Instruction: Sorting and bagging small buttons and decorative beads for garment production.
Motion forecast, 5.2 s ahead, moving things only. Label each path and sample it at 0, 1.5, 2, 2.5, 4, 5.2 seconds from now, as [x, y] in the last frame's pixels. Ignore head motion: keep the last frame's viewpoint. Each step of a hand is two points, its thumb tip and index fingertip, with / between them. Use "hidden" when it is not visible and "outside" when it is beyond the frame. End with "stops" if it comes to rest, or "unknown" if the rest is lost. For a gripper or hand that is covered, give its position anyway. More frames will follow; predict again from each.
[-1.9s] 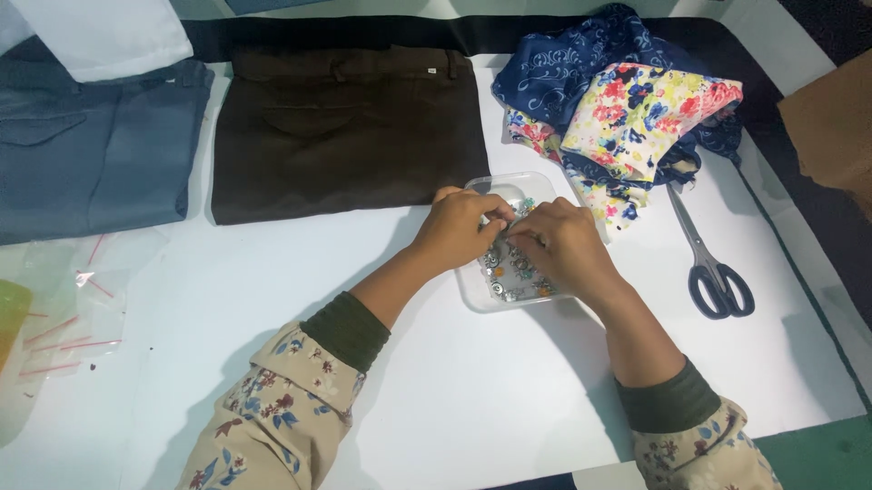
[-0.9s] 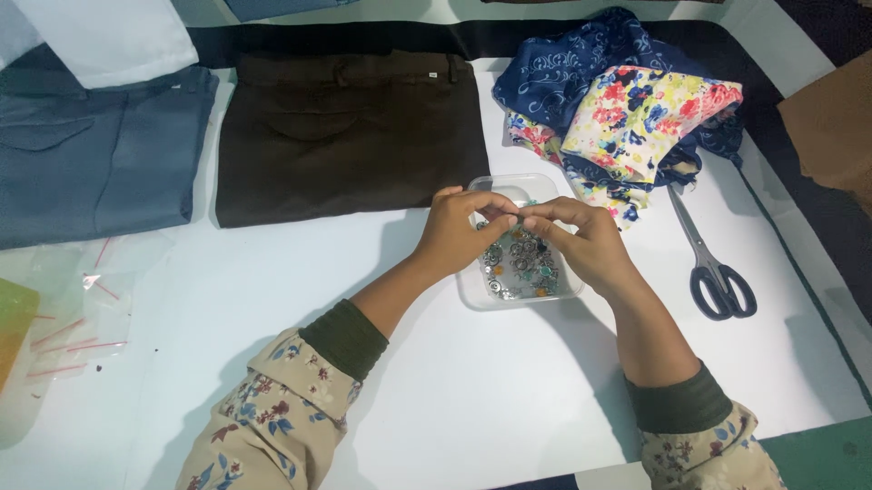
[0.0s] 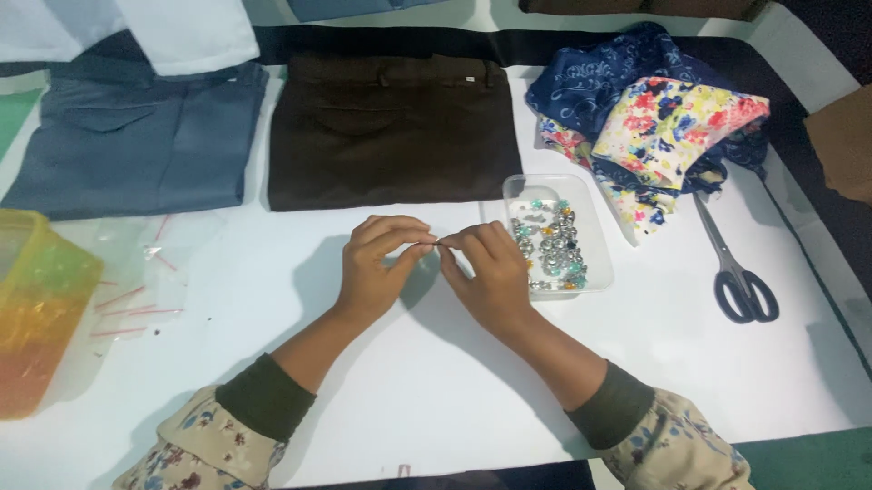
round grey button: [431, 244] hidden [389, 247] stops
round dark button: [439, 242] hidden [403, 259] stops
round dark button: hidden hidden hidden hidden [562, 216] [404, 251]
round dark button: hidden hidden hidden hidden [570, 215] [429, 262]
left hand: [431, 241]/[434, 239] [471, 254]/[480, 248] [542, 246]/[548, 240] [544, 251]/[550, 246] [567, 225]/[570, 202] [394, 254]/[399, 237]
right hand: [448, 247]/[443, 243] [583, 209]/[578, 196] [576, 232]/[567, 230] [580, 252]/[575, 244] [574, 213]/[572, 212] [436, 267]/[438, 265]

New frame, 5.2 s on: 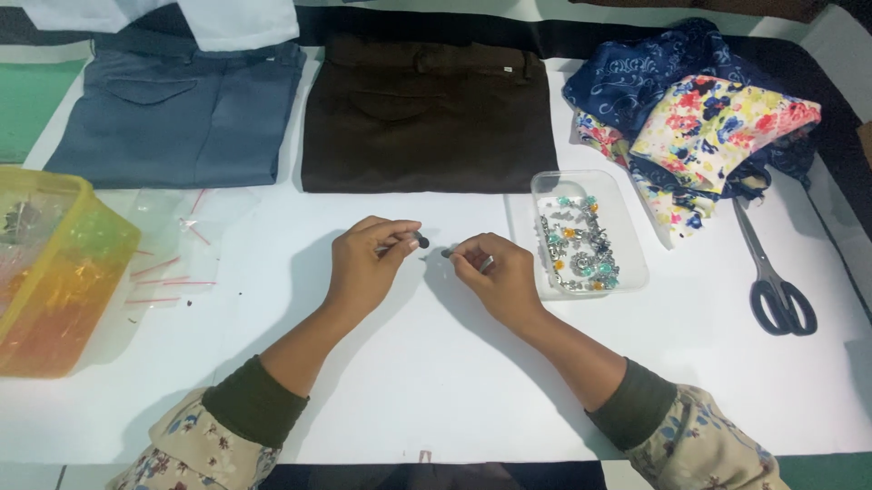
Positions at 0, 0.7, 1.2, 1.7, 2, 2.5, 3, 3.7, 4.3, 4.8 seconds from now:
round dark button: [447, 253] [427, 250] [424, 246] [421, 242] [421, 242] [421, 242] [421, 242] [421, 242] [421, 242] hidden
round dark button: hidden hidden hidden hidden hidden hidden hidden [611, 199] [622, 208] [522, 228]
round dark button: hidden hidden hidden hidden hidden hidden hidden [629, 213] [624, 215] [524, 232]
left hand: [414, 243]/[419, 226] [407, 250]/[412, 234] [427, 236]/[438, 222] [551, 256]/[563, 245] [552, 257]/[557, 252] [555, 259]/[554, 252] [559, 256]/[555, 254] [599, 205]/[608, 198] [614, 220]/[616, 201] [515, 236]/[518, 222]
right hand: [455, 258]/[457, 256] [432, 255]/[436, 254] [462, 256]/[461, 244] [612, 246]/[601, 228] [602, 266]/[593, 251] [593, 261]/[591, 250] [596, 254]/[592, 241] [633, 216]/[612, 218] [624, 214]/[610, 218] [521, 242]/[522, 228]

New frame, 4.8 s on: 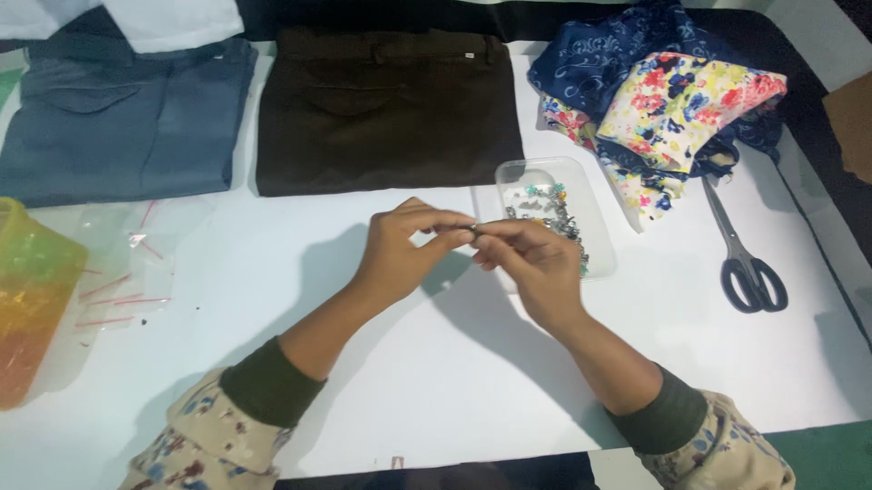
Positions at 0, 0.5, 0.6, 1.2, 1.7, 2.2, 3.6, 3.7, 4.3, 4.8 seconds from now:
round dark button: [471, 229] [377, 252] [378, 252] [373, 258] [373, 258] hidden hidden hidden hidden hidden
round dark button: [478, 231] [390, 254] [390, 255] [394, 259] [388, 261] hidden hidden hidden hidden hidden
round dark button: hidden hidden hidden hidden hidden hidden hidden hidden [509, 197] [401, 254]
round dark button: hidden hidden hidden hidden hidden hidden hidden hidden [557, 202] [426, 266]
left hand: [470, 235]/[472, 220] [370, 259]/[373, 250] [369, 262]/[375, 255] [369, 256]/[370, 249] [343, 231]/[340, 220] [454, 225]/[462, 211] [538, 216]/[558, 190] [540, 214]/[560, 182] [488, 197]/[511, 184] [395, 264]/[396, 244]
right hand: [478, 241]/[479, 226] [400, 252]/[399, 247] [401, 253]/[400, 249] [405, 258]/[403, 250] [442, 239]/[434, 229] [590, 204]/[585, 190] [579, 229]/[578, 227] [578, 227]/[577, 225] [569, 202]/[570, 204] [435, 265]/[437, 265]

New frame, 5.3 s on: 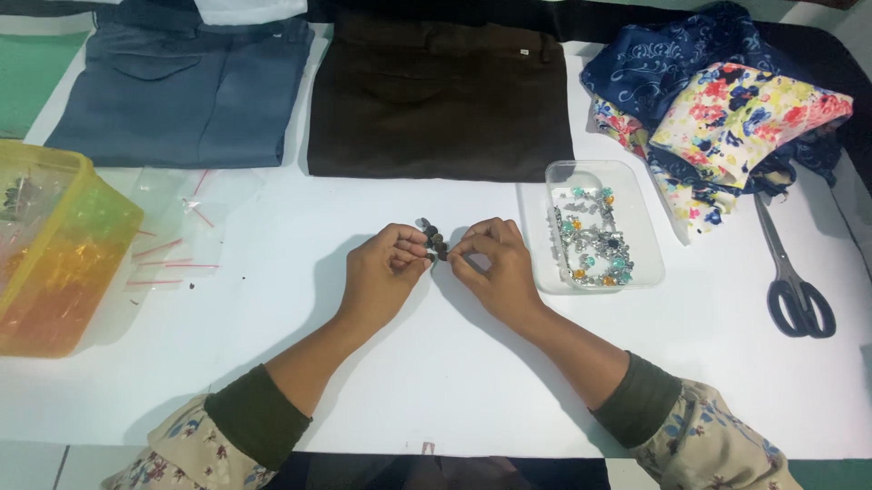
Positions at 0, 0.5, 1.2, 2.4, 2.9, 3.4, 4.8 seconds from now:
small clear zip bag: hidden hidden hidden hidden hidden [191, 277] [266, 260]
left hand: [424, 263]/[422, 244] [425, 264]/[425, 244] [423, 262]/[423, 245] [422, 262]/[423, 232] [399, 263]/[394, 213] [155, 268]/[163, 247] [246, 258]/[250, 250]
right hand: [453, 256]/[455, 257] [454, 262]/[455, 261] [453, 257]/[455, 250] [454, 248]/[444, 232] [455, 242]/[433, 226] [238, 307]/[216, 285] [253, 273]/[262, 252]

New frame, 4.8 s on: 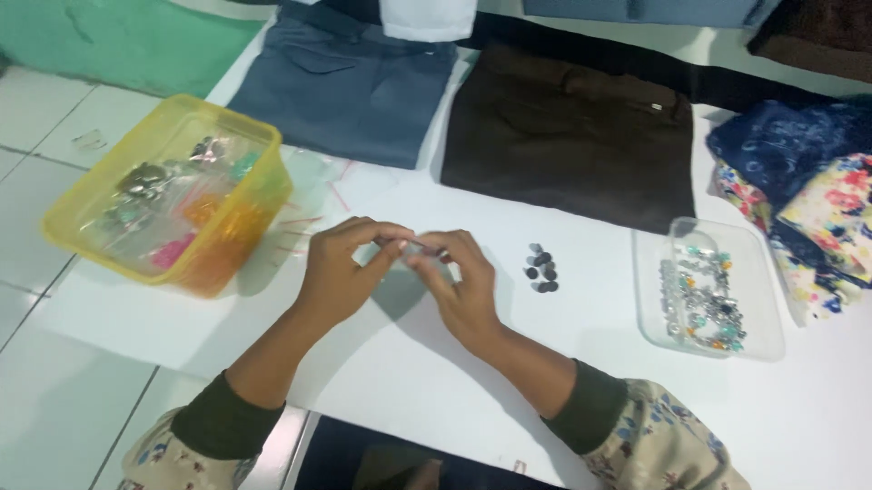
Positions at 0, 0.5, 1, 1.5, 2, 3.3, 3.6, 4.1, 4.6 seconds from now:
small clear zip bag: [420, 249] [537, 247] [529, 264] [528, 267] [508, 247] [509, 248] [508, 249] [506, 247] [514, 256]
left hand: [401, 244]/[408, 238] [539, 235]/[533, 240] [529, 255]/[507, 265] [534, 288]/[558, 241] [527, 263]/[531, 229] [537, 270]/[537, 233] [535, 269]/[536, 234] [536, 266]/[535, 228] [539, 277]/[540, 239]
right hand: [409, 259]/[417, 241] [570, 250]/[573, 232] [548, 259]/[544, 252] [529, 269]/[540, 256] [549, 274]/[549, 267] [554, 259]/[552, 254] [543, 271]/[543, 266] [545, 267]/[546, 264] [559, 254]/[554, 254]

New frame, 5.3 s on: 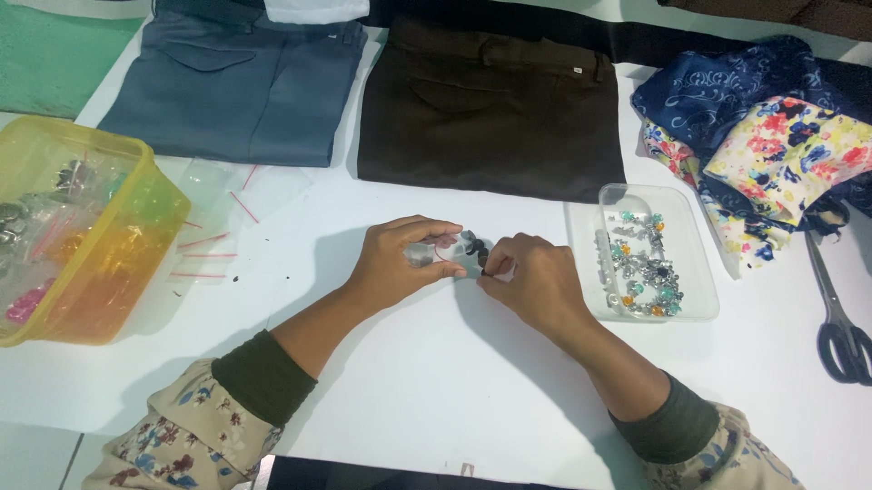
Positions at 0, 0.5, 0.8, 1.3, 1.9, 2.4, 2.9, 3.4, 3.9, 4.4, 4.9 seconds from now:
right hand: [484, 280]/[489, 271] [489, 273]/[482, 264] [477, 252]/[469, 243] [485, 266]/[481, 252] [483, 247]/[477, 240] [490, 248]/[484, 232] [484, 261]/[478, 245] [472, 250]/[475, 240] [478, 254]/[472, 246] [471, 251]/[458, 245] [479, 255]/[473, 242]

